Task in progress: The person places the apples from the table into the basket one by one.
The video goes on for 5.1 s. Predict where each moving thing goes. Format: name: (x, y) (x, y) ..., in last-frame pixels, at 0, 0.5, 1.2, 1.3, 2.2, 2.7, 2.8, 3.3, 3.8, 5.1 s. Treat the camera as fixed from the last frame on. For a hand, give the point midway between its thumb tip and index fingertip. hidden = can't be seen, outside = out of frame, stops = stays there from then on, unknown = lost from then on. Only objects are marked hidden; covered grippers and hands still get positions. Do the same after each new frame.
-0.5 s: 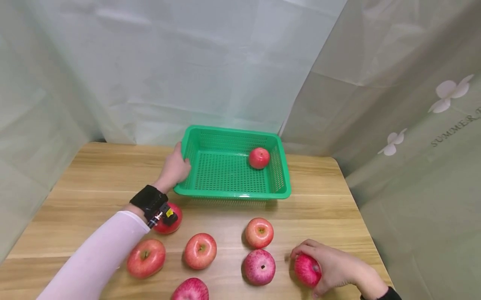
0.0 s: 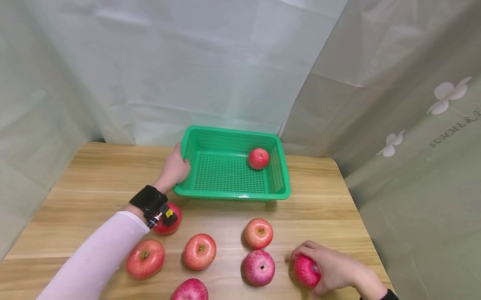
crimson apple: (308, 271) (309, 271) (310, 261) (310, 258) (307, 235) (298, 220) (296, 217) (285, 202) (279, 196) (261, 178)
right hand: (294, 280) (294, 279) (294, 268) (293, 264) (292, 240) (283, 225) (282, 222) (270, 206) (264, 198) (245, 181)

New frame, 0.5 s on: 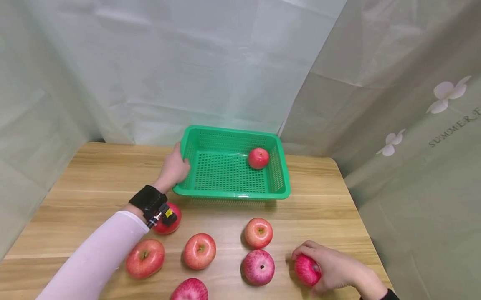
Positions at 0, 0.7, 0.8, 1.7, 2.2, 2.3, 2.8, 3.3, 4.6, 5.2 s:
crimson apple: (309, 270) (309, 260) (310, 258) (307, 234) (298, 219) (296, 216) (285, 201) (279, 195) (260, 178) (259, 180)
right hand: (294, 279) (294, 267) (293, 263) (291, 239) (283, 224) (282, 222) (269, 206) (264, 198) (245, 180) (246, 184)

